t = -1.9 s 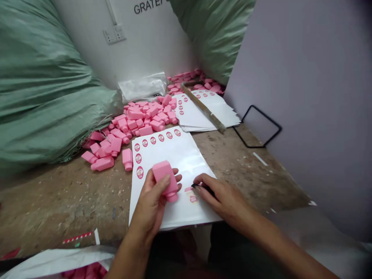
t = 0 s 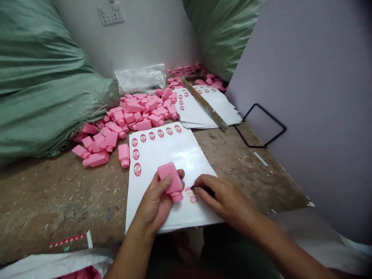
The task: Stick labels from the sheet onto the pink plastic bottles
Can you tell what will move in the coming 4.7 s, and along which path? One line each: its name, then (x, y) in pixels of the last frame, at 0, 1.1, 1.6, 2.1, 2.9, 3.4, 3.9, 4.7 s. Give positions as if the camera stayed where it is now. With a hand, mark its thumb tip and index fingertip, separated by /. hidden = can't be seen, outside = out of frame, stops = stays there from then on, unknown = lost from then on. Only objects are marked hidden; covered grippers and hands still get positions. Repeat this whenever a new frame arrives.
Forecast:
pink plastic bottle: (170, 181) (170, 181) (170, 180) (186, 201) (188, 207) (188, 214) (110, 278) hidden
pink plastic bottle: (124, 155) (124, 155) (124, 155) (124, 155) (124, 155) (124, 155) (124, 155) (114, 159)
black tweezers: (204, 190) (204, 189) hidden hidden hidden (201, 201) (201, 197) (224, 190)
pink and cream label: (192, 195) (192, 195) (209, 189) (199, 205) (192, 205) (185, 207) outside hidden
left hand: (171, 174)/(172, 167) (170, 173)/(170, 165) (173, 174)/(170, 166) (181, 184)/(183, 172) (186, 192)/(185, 175) (207, 223)/(189, 191) outside/(125, 241) (119, 155)/(113, 146)
right hand: (200, 186)/(198, 191) (197, 187)/(199, 189) (212, 178)/(222, 188) (204, 191)/(194, 178) (197, 189)/(188, 181) (187, 200)/(185, 186) (183, 203)/(184, 197) (216, 190)/(208, 188)

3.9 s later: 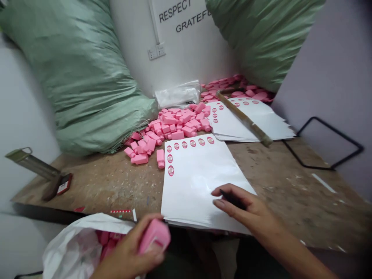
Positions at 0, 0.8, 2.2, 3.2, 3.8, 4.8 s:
pink plastic bottle: (160, 158) (155, 159) (214, 180) (226, 186) (231, 195) (214, 214)
black tweezers: (231, 199) (262, 205) (253, 203) hidden hidden (264, 184)
pink and cream label: hidden (238, 201) (238, 201) (246, 196) (239, 193) (216, 209)
left hand: (165, 253)/(163, 220) (161, 156)/(156, 149) (215, 175)/(214, 168) (223, 169)/(225, 167) (217, 170)/(230, 174) (226, 225)/(214, 194)
right hand: (214, 199)/(215, 198) (252, 202)/(243, 200) (245, 198)/(244, 202) (252, 184)/(266, 198) (244, 183)/(258, 198) (246, 180)/(248, 181)

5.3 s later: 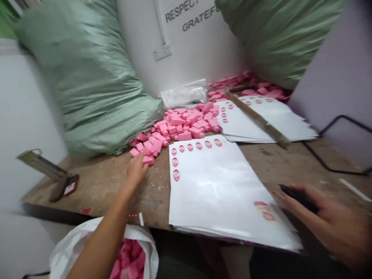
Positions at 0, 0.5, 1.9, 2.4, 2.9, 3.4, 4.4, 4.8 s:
pink plastic bottle: (148, 160) (145, 160) (238, 192) (233, 189) (232, 188) stops
black tweezers: (299, 198) (290, 225) (277, 212) (274, 213) (279, 212) (277, 214) (278, 214) (273, 211)
left hand: (146, 166)/(147, 158) (150, 164)/(142, 153) (242, 189)/(240, 181) (234, 184)/(232, 177) (234, 184)/(232, 178) (232, 184)/(231, 178) (231, 183)/(230, 177) (230, 183)/(229, 177)
right hand: (280, 198)/(279, 194) (283, 220)/(270, 211) (266, 208)/(266, 213) (262, 205)/(266, 211) (266, 207)/(276, 215) (260, 207)/(273, 218) (266, 208)/(269, 213) (260, 206)/(271, 213)

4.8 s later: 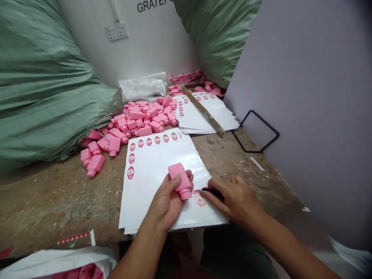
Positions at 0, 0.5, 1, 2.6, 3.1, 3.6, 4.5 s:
pink plastic bottle: (180, 181) (180, 180) (188, 187) (160, 242) hidden hidden hidden
black tweezers: (213, 192) (212, 191) hidden (219, 177) (235, 185) (213, 169) (229, 140)
pink and cream label: (199, 198) (199, 198) (209, 198) (161, 247) hidden hidden hidden
left hand: (181, 175)/(182, 169) (181, 175)/(181, 168) (186, 175)/(184, 166) (168, 269)/(162, 219) (157, 222)/(154, 194) (166, 214)/(165, 194) (154, 208)/(162, 197)
right hand: (204, 190)/(211, 194) (203, 190)/(212, 195) (214, 184)/(210, 179) (203, 176)/(202, 168) (221, 183)/(220, 183) (205, 170)/(207, 174) (220, 142)/(221, 144)

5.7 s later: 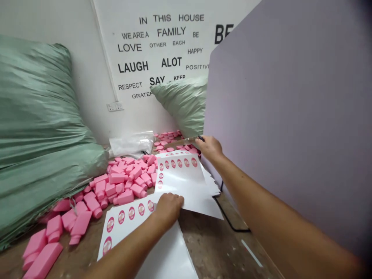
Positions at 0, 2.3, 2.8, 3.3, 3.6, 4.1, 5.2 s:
pink plastic bottle: (44, 261) outside outside outside outside outside outside
black tweezers: (201, 139) hidden hidden outside outside outside outside
flat wooden stick: (181, 142) (182, 171) stops
left hand: (181, 206)/(179, 204) outside/(101, 278) outside outside outside outside outside

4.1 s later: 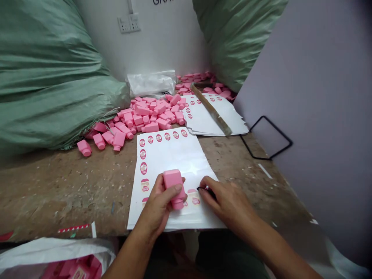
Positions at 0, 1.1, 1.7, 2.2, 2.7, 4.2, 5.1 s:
pink plastic bottle: (174, 188) (172, 187) (172, 188) (172, 188) (180, 193) (183, 200) (137, 237)
black tweezers: (208, 191) (210, 189) (211, 189) (206, 190) hidden hidden (218, 179)
pink and cream label: (194, 197) (194, 197) (194, 197) (194, 197) (200, 200) (186, 194) (137, 240)
left hand: (182, 183)/(177, 175) (177, 182)/(174, 173) (178, 183)/(176, 174) (177, 182)/(174, 174) (182, 183)/(177, 171) (176, 182)/(178, 173) (147, 261)/(142, 208)
right hand: (203, 189)/(202, 192) (203, 188)/(202, 190) (202, 189)/(201, 192) (196, 189)/(203, 193) (204, 185)/(200, 176) (192, 185)/(184, 175) (199, 176)/(199, 175)

